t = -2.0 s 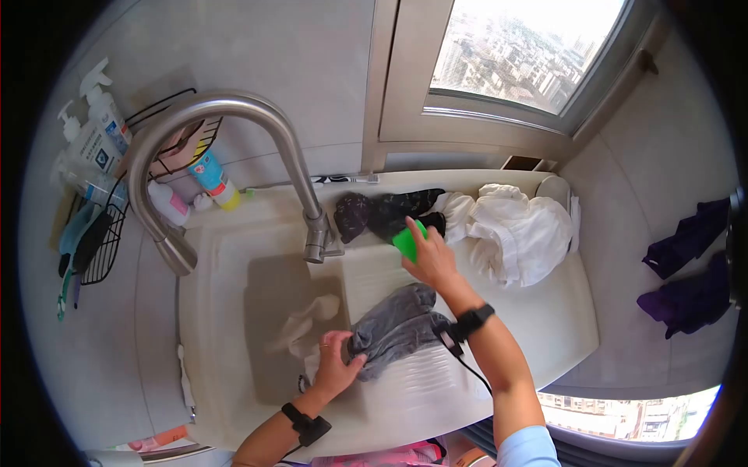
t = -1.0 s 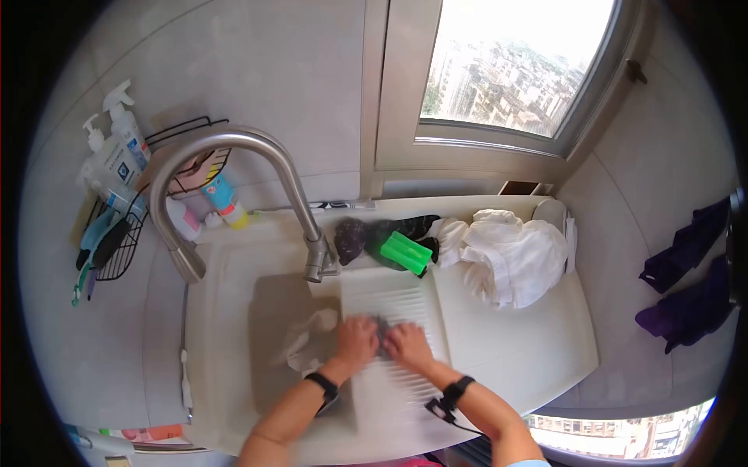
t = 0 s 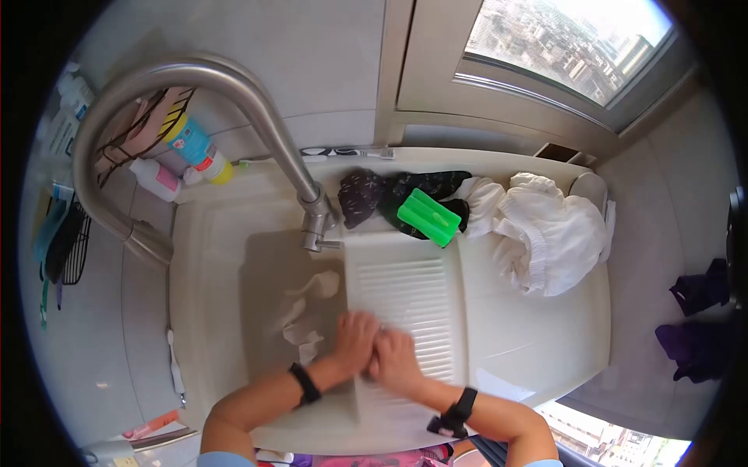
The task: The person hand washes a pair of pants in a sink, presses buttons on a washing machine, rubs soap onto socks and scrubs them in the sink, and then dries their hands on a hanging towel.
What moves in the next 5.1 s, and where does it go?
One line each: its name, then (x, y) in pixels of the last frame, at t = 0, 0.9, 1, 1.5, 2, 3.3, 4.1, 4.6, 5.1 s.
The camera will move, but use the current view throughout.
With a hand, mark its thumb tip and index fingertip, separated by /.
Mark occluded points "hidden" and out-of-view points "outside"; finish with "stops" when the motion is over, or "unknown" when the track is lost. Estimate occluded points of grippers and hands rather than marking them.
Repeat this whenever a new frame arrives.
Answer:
gray socks: (373, 356) (344, 279) (278, 275) (275, 356) (255, 353) (178, 281) stops
white sock with dark-marked cuff: hidden (315, 364) (315, 364) (315, 364) (315, 364) (309, 344) (387, 350) (409, 346) (384, 348)
left hand: (376, 337)/(376, 326) (309, 270)/(309, 262) (261, 280)/(259, 270) (271, 355)/(276, 341) (267, 370)/(270, 355) (297, 385)/(299, 358) (370, 376)/(365, 365) (406, 392)/(403, 379) (367, 350)/(358, 334)
right hand: (376, 355)/(378, 338) (414, 309)/(407, 298) (415, 342)/(410, 333) (305, 361)/(298, 335) (240, 360)/(243, 340) (269, 368)/(280, 362) (374, 380)/(373, 372) (411, 343)/(414, 343) (387, 364)/(401, 357)

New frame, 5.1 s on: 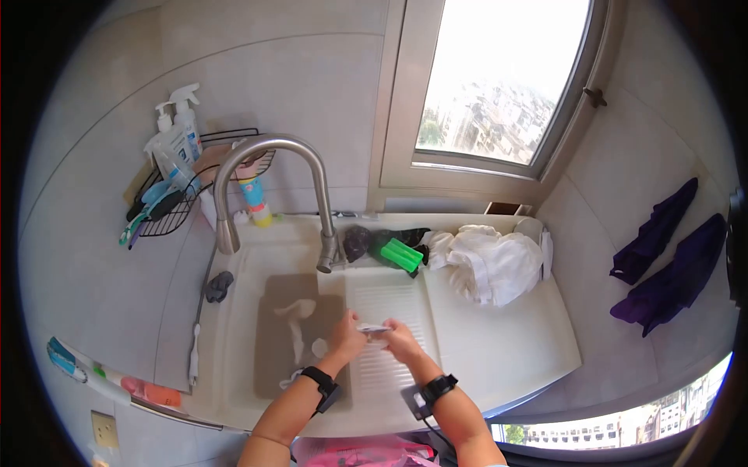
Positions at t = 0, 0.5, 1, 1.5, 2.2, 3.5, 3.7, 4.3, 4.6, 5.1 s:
white sock with dark-marked cuff: (373, 330) (366, 332) (365, 338) (362, 353) (390, 338) stops
white sock with dark-marked cuff: (319, 348) (319, 348) (319, 348) (319, 348) (319, 348) (293, 320) (305, 330) (312, 329) (321, 334) (318, 333)
left hand: (361, 330)/(355, 315) (362, 331)/(351, 320) (359, 341)/(361, 335) (342, 331)/(370, 345) (304, 354)/(307, 350) (273, 315)/(268, 309) (300, 332)/(295, 322) (297, 324)/(292, 313) (315, 327)/(307, 318) (310, 332)/(306, 322)
right hand: (374, 334)/(384, 331) (367, 336)/(373, 332) (373, 315)/(366, 317) (375, 333)/(367, 336) (445, 339)/(434, 334) (313, 317)/(311, 321) (305, 315)/(301, 320) (311, 323)/(309, 323) (323, 324)/(331, 320) (324, 329)/(328, 322)

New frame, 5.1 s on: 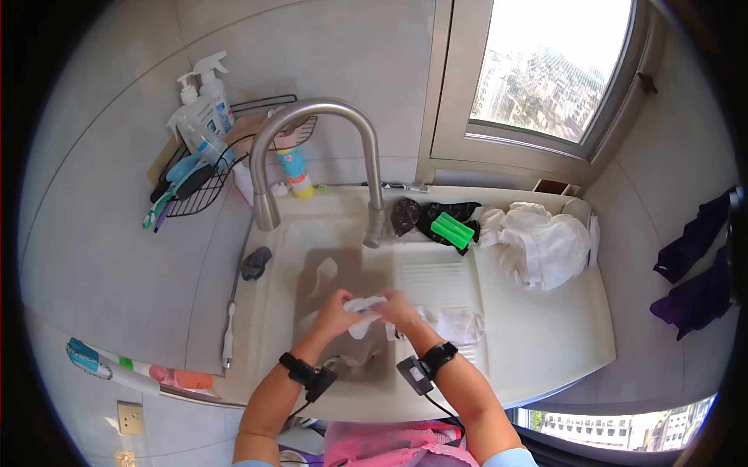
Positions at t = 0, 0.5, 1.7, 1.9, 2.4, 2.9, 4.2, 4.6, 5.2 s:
green soap bar: (452, 230) (452, 230) (452, 230) (452, 230) (452, 230) (452, 230) (414, 312) (507, 276) (515, 285)
white sock with dark-marked cuff: (446, 323) (446, 323) (446, 323) (446, 323) (446, 323) hidden (452, 321) (444, 317) (437, 301)
white sock with dark-marked cuff: (363, 313) (366, 306) (393, 323) (402, 326) (466, 290) (435, 297) (446, 299) (438, 296) (434, 286)
left hand: (356, 314)/(352, 303) (364, 314)/(356, 303) (393, 323)/(401, 313) (386, 318)/(405, 323) (350, 304)/(351, 305) (414, 295)/(417, 298) (395, 317)/(393, 316) (397, 329)/(399, 313) (392, 278)/(390, 270)
right hand: (370, 309)/(374, 302) (372, 309)/(376, 305) (385, 298)/(384, 303) (398, 302)/(387, 308) (475, 277)/(466, 273) (454, 275)/(433, 276) (413, 322)/(414, 295) (501, 286)/(506, 261) (467, 284)/(470, 275)

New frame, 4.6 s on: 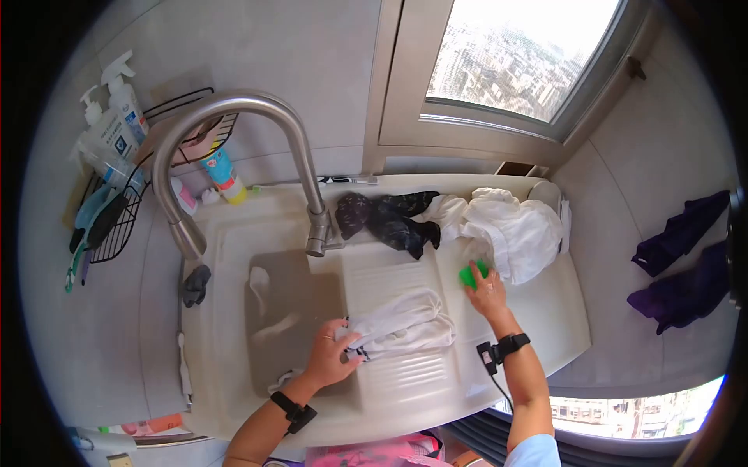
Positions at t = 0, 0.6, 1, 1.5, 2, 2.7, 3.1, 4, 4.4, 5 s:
white sock with dark-marked cuff: (406, 339) (395, 317) (388, 345) hidden hidden hidden (329, 296) (248, 320) (283, 340) (277, 343)
white sock with dark-marked cuff: (397, 313) (388, 296) hidden hidden hidden hidden (333, 285) (257, 310) (289, 335) (284, 338)
left hand: (355, 352)/(354, 335) (343, 291)/(339, 282) (380, 345)/(379, 334) (381, 282)/(379, 275) (378, 280)/(376, 273) (380, 294)/(381, 284) (320, 284)/(316, 281) (231, 315)/(244, 315) (274, 331)/(278, 332) (270, 329)/(280, 328)
right hand: (467, 288)/(471, 260) (429, 291)/(431, 279) (390, 355)/(392, 347) (385, 283)/(386, 278) (382, 282)/(385, 276) (389, 295)/(390, 288) (394, 298)/(396, 284) (255, 330)/(258, 306) (284, 322)/(295, 324) (268, 343)/(272, 329)

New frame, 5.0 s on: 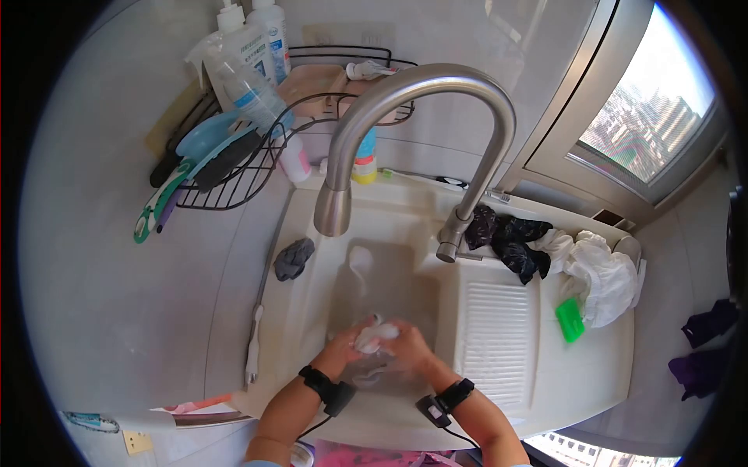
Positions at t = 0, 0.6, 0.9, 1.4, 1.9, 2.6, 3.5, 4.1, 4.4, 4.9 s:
white sock with dark-marked cuff: (374, 339) (393, 326) (350, 295) (306, 243) (297, 248) stops
white sock with dark-marked cuff: (379, 334) (361, 307) (352, 293) (308, 241) (300, 244) stops
white ankle sock with black lettering: hidden (376, 381) (376, 381) (402, 370) (483, 369) (499, 381) (499, 315) (534, 326) stops
white ankle sock with black lettering: hidden hidden hidden (404, 376) (473, 385) (516, 387) (516, 387) (546, 364) (551, 350) (542, 367)
left hand: (369, 323)/(378, 323) (402, 344)/(398, 323) (339, 304)/(334, 281) (301, 258)/(300, 234) (460, 352)/(467, 351) (482, 374)/(478, 373) (464, 319)/(460, 308) (540, 340)/(534, 331) (539, 330)/(535, 308) (529, 330)/(525, 323)
right hand: (375, 340)/(379, 325) (397, 298)/(388, 303) (380, 335)/(382, 326) (412, 375)/(417, 369) (501, 379)/(495, 352) (519, 378)/(521, 369) (531, 325)/(538, 319) (542, 358)/(547, 338) (546, 337)/(530, 328) (536, 350)/(519, 346)

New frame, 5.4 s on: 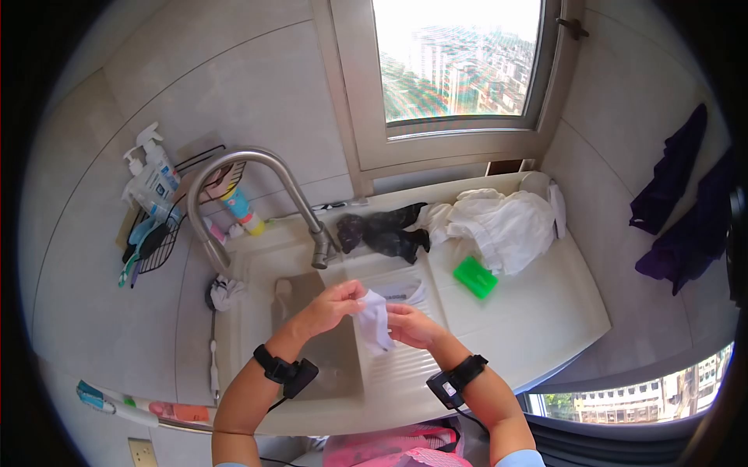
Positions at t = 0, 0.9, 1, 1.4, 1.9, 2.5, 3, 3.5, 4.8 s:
green soap bar: (475, 278) (475, 278) (475, 278) (473, 271) (462, 271) (456, 269) (477, 280) stops
white ankle sock with black lettering: (403, 292) (403, 292) (403, 292) (403, 292) (372, 296) (369, 301) (376, 305) (379, 301) hidden
left hand: (365, 305)/(361, 304) (361, 294)/(367, 276) (350, 294)/(354, 280) (349, 320)/(346, 306) (351, 337)/(353, 330) (354, 352)/(353, 341) (354, 331)/(358, 318) (374, 303)/(371, 298) (377, 291)/(374, 285)
right hand: (382, 311)/(368, 310) (379, 330)/(370, 329) (392, 324)/(383, 323) (455, 286)/(462, 266) (450, 282)/(453, 260) (447, 282)/(447, 261) (410, 303)/(404, 296) (390, 303)/(392, 295) (381, 288)/(382, 286)

